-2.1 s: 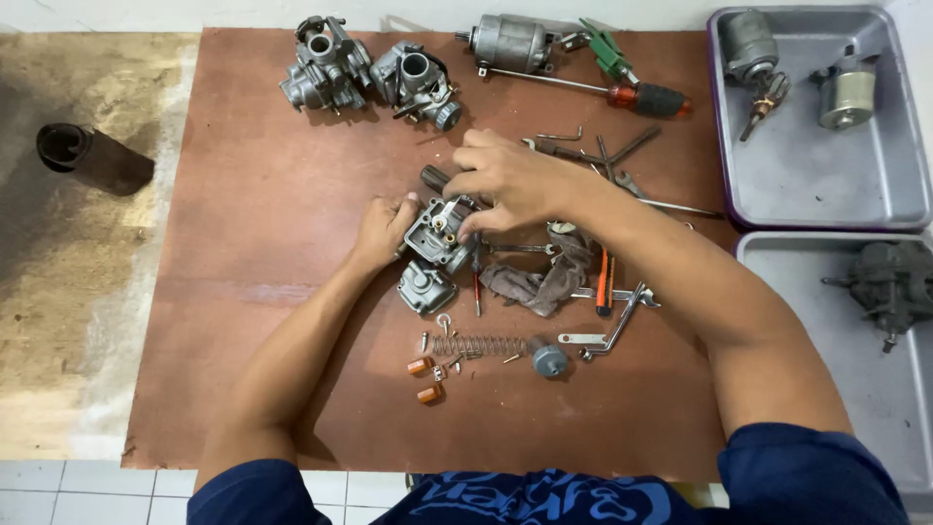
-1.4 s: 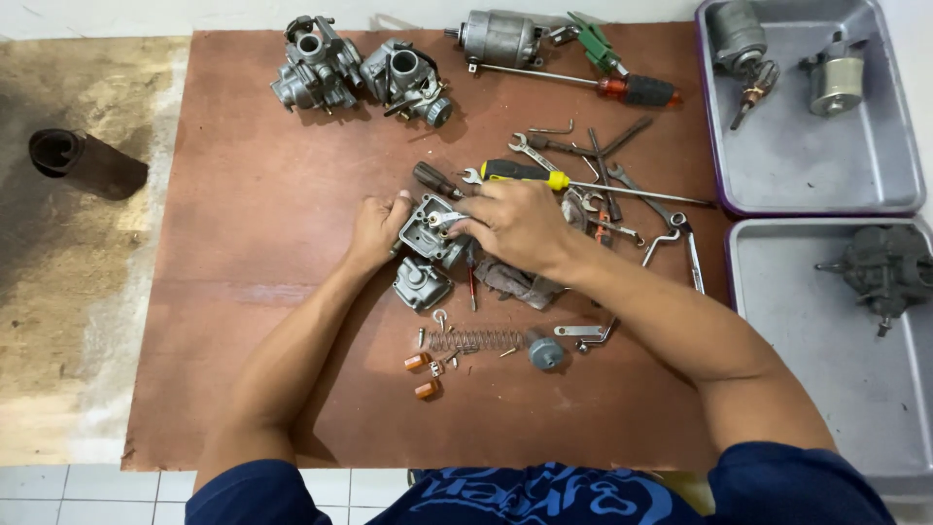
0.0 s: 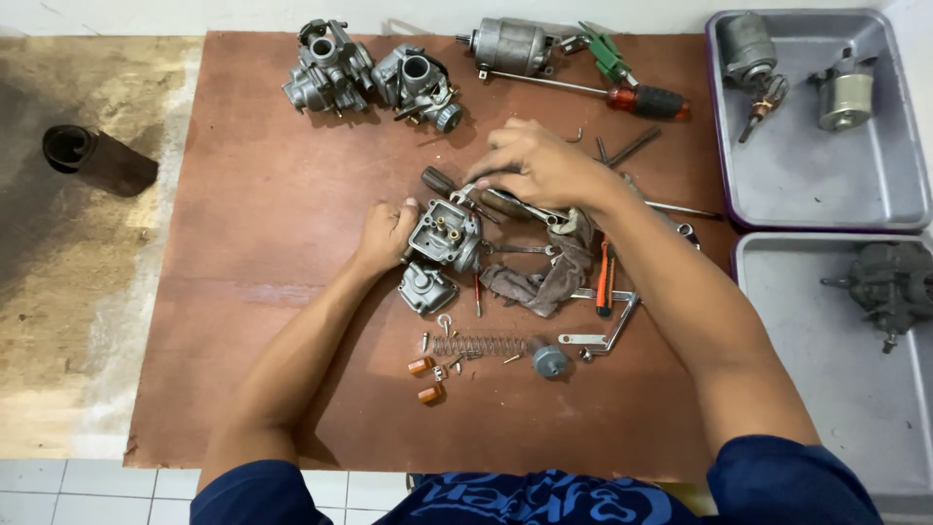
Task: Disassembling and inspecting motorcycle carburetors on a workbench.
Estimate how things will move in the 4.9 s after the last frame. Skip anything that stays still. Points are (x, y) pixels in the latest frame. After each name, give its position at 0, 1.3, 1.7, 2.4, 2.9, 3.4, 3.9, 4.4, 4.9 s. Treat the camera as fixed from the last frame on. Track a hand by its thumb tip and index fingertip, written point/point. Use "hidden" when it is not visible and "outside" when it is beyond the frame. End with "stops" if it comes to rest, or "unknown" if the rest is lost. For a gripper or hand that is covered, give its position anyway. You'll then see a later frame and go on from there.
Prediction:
small silver open-end wrench: (469, 190) (459, 217) (465, 222) (469, 210) (460, 205) (451, 212) (451, 217) (458, 224) (461, 232)
right hand: (479, 185)/(472, 182) (461, 251)/(448, 202) (461, 242)/(464, 211) (474, 212)/(470, 204) (463, 205)/(453, 200) (455, 215)/(438, 215) (467, 258)/(441, 203) (454, 252)/(454, 211) (456, 249)/(474, 230)

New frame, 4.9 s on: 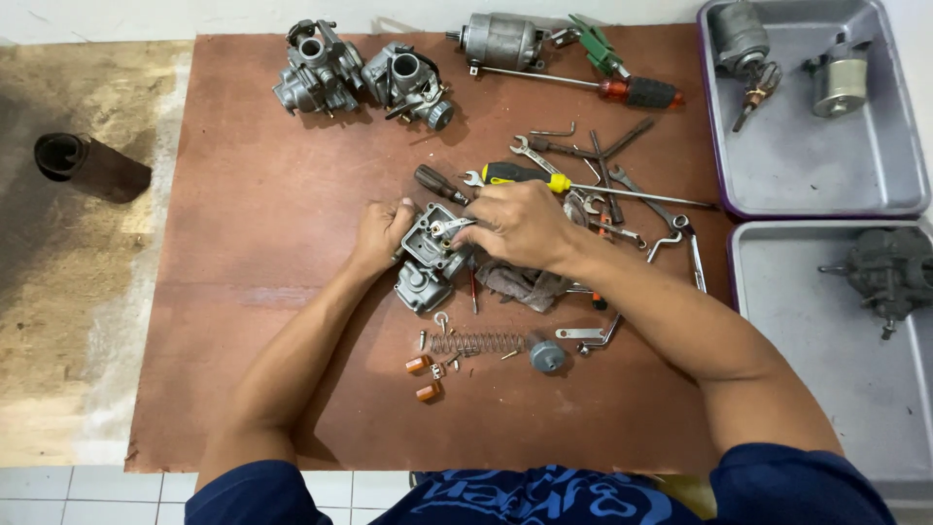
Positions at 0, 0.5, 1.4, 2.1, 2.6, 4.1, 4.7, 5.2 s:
open grey carburetor body: (434, 239) (436, 237) (438, 240) (435, 243) (428, 248) (425, 224) (417, 226) (411, 223)
left hand: (411, 202)/(403, 234) (408, 202)/(402, 235) (409, 205)/(400, 237) (408, 206)/(399, 237) (411, 205)/(402, 239) (415, 259)/(429, 213) (428, 253)/(421, 213) (430, 245)/(415, 200)
right hand: (453, 242)/(470, 223) (452, 243)/(473, 215) (452, 207)/(441, 204) (461, 252)/(436, 210) (451, 260)/(439, 215) (441, 223)/(443, 187) (439, 229)/(446, 194) (436, 221)/(443, 194)

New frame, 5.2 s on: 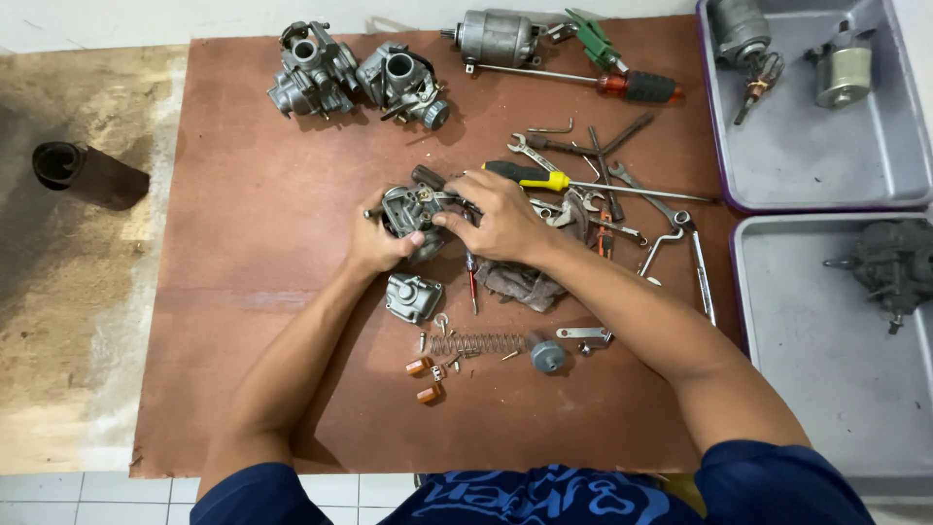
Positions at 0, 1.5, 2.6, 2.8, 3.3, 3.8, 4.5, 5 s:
open grey carburetor body: (411, 220) (397, 214) (395, 196) (393, 198) (396, 199) (400, 200) (415, 204) (418, 207)
left hand: (431, 242)/(416, 196) (407, 226)/(405, 198) (423, 222)/(389, 177) (422, 218)/(382, 174) (421, 219)/(383, 172) (432, 224)/(388, 175) (447, 226)/(396, 174) (444, 231)/(396, 179)
right hand: (435, 219)/(442, 191) (480, 200)/(490, 197) (483, 260)/(481, 248) (471, 313)/(456, 307) (462, 333)/(456, 326) (458, 277)/(451, 266) (449, 202)/(457, 197) (450, 205)/(462, 200)

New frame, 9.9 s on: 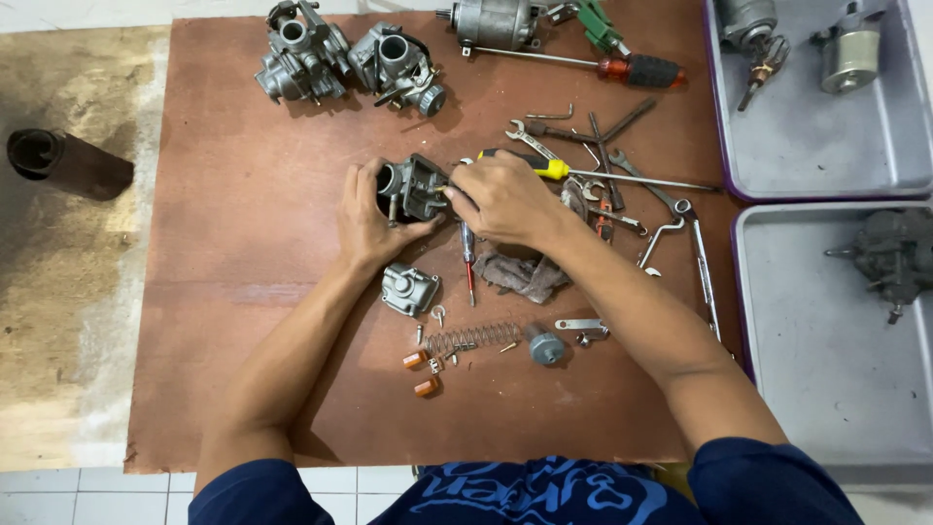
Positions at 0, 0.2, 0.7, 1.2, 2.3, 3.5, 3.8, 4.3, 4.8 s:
open grey carburetor body: (413, 190) (412, 190) (412, 190) (413, 189) (409, 196) (397, 182) (400, 188) (403, 192) (397, 178)
right hand: (449, 189)/(465, 189) (448, 191)/(466, 193) (447, 197)/(467, 187) (448, 195)/(465, 183) (440, 200)/(441, 190) (447, 185)/(439, 169) (429, 180)/(413, 161) (421, 185)/(424, 183) (465, 241)/(461, 236)

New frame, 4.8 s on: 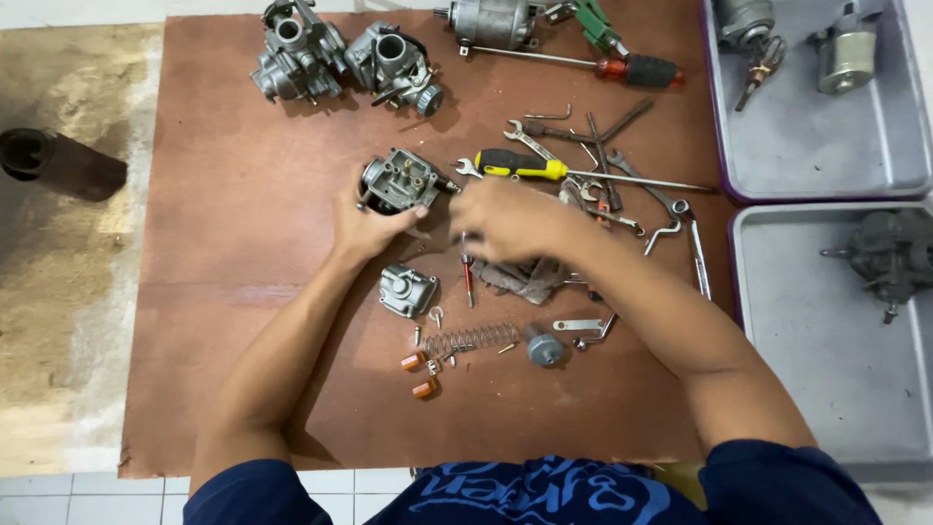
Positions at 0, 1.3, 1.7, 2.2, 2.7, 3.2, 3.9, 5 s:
small red and clear tester screwdriver: (466, 262) (445, 144) (443, 143) (453, 145) (449, 135) (453, 127) (476, 113) (481, 116)
left hand: (428, 212)/(389, 166) (431, 220)/(394, 167) (421, 224)/(393, 168) (421, 223)/(393, 167) (420, 225)/(394, 169) (418, 223)/(390, 165) (426, 229)/(395, 173) (421, 233)/(393, 172)
right hand: (467, 244)/(463, 239) (439, 153)/(436, 153) (463, 140)/(432, 155) (473, 147)/(437, 152) (440, 153)/(434, 158) (431, 159)/(408, 162) (425, 164)/(420, 159) (410, 188)/(429, 170)

